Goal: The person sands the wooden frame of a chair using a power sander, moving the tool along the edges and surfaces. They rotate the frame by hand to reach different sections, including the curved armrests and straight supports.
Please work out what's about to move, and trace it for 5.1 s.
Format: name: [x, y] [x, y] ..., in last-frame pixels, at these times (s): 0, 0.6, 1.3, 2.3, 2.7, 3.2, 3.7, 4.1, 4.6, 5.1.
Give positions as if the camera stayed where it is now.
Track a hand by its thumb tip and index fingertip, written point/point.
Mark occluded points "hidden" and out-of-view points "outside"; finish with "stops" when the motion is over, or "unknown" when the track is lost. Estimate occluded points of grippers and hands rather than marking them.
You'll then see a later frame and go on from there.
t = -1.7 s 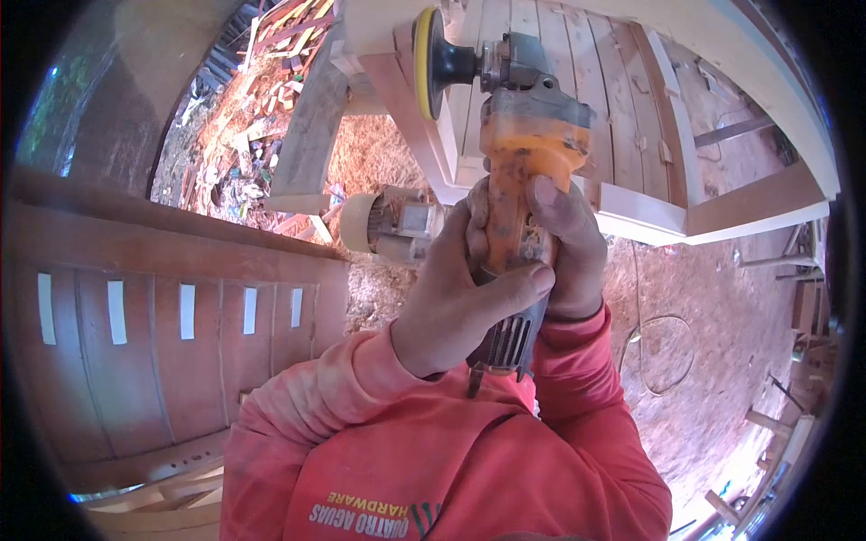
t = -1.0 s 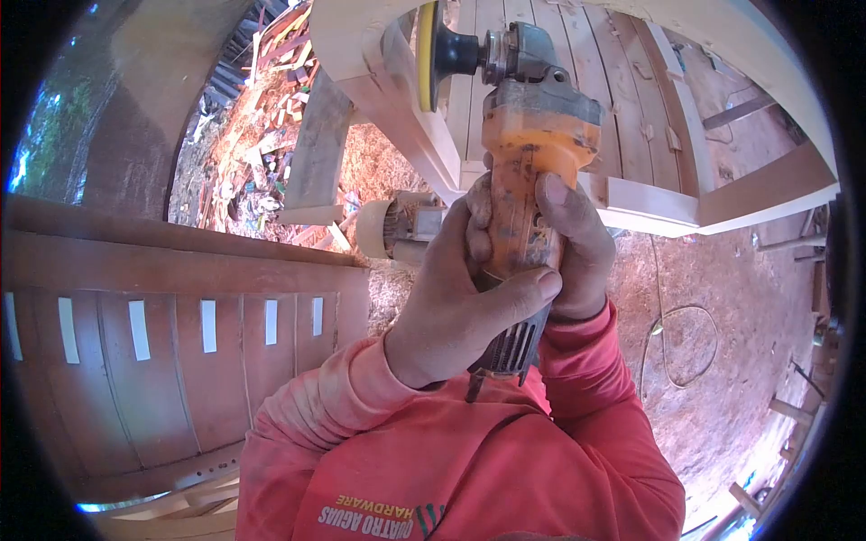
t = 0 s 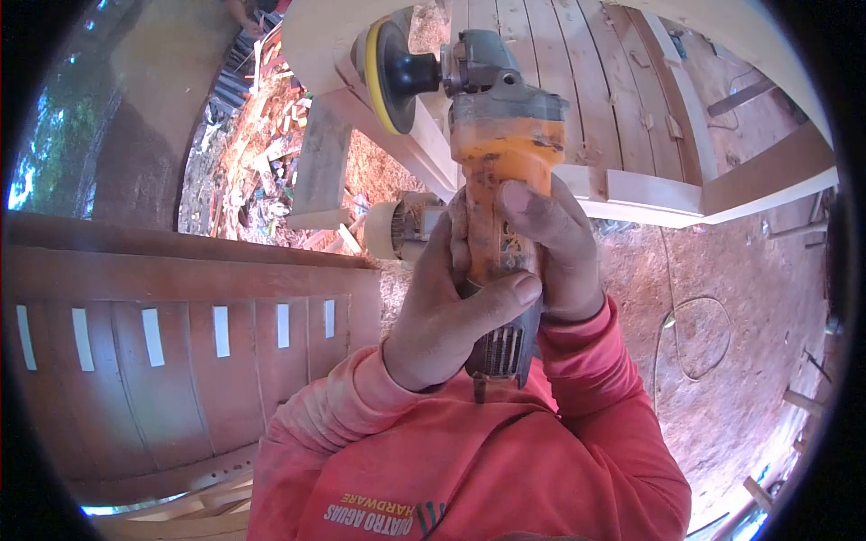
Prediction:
orange power sander: [501, 192] [517, 176] [498, 160] [487, 181] [491, 167] [491, 169] [508, 211] [638, 268] [658, 373] [524, 265]
wooden chair frame: [606, 88] [606, 88] [606, 88] [606, 88] [606, 88] [606, 88] [606, 88] [581, 97] [561, 82] [547, 96]
left hand: [531, 281]/[496, 190] [523, 272]/[501, 208] [507, 263]/[479, 203] [494, 275]/[488, 222] [512, 254]/[495, 204] [495, 241]/[493, 214] [379, 242]/[394, 243] outside [313, 16]/[403, 2] [346, 186]/[361, 172]
right hand: [517, 182]/[472, 173] [531, 191]/[495, 159] [508, 177]/[478, 136] [485, 189]/[470, 152] [483, 171]/[469, 145] [484, 165]/[467, 152] [498, 208]/[480, 198] [644, 261]/[628, 253] [676, 380]/[655, 350] [565, 267]/[511, 235]

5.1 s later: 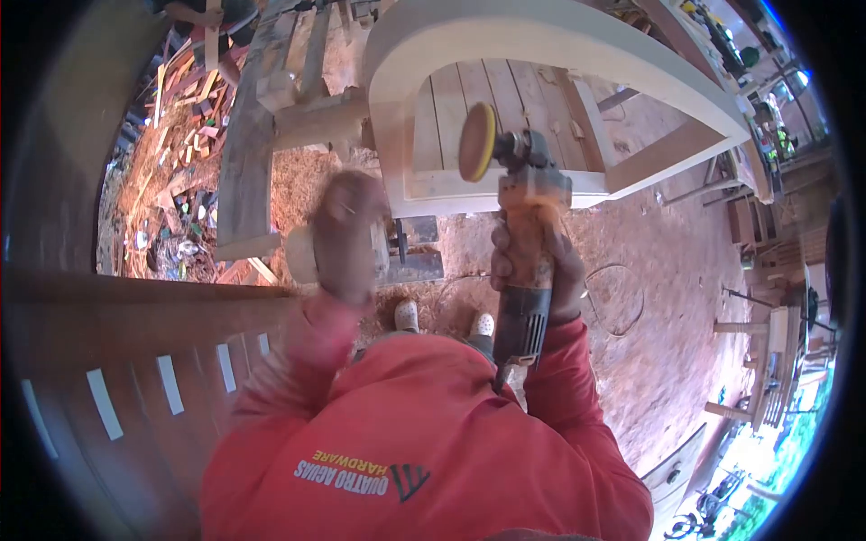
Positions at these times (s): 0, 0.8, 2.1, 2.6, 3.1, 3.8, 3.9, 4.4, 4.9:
orange power sander: [529, 230] [507, 213] [515, 209] [521, 207] [532, 218] [513, 211] [512, 211] [519, 205] [531, 195]
left hand: [369, 187]/[370, 176] [527, 235]/[510, 207] [536, 231]/[520, 208] [547, 229]/[526, 203] [540, 271]/[507, 232] [547, 305]/[493, 265] [548, 306]/[493, 270] [558, 303]/[502, 275] [574, 292]/[521, 264]
right hand: [561, 224]/[512, 213] [536, 191]/[490, 198] [541, 191]/[497, 195] [549, 186]/[500, 188] [564, 198]/[502, 194] [536, 170]/[496, 184] [534, 168]/[493, 185] [541, 164]/[490, 173] [547, 157]/[500, 163]

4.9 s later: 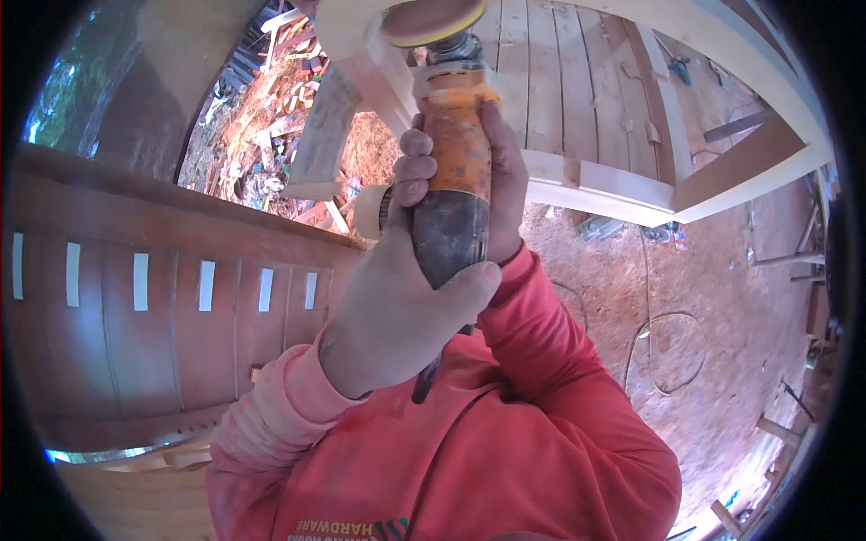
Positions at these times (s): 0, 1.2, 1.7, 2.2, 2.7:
orange power sander: [455, 141] [505, 161] [440, 161] [452, 156] [445, 166]
left hand: [486, 271]/[450, 226] [508, 297]/[499, 258] [457, 294]/[467, 258] [471, 295]/[487, 264] [464, 297]/[476, 257]
right hand: [499, 104]/[423, 104] [542, 132]/[483, 134] [457, 120]/[426, 143] [447, 122]/[440, 140] [437, 138]/[430, 160]

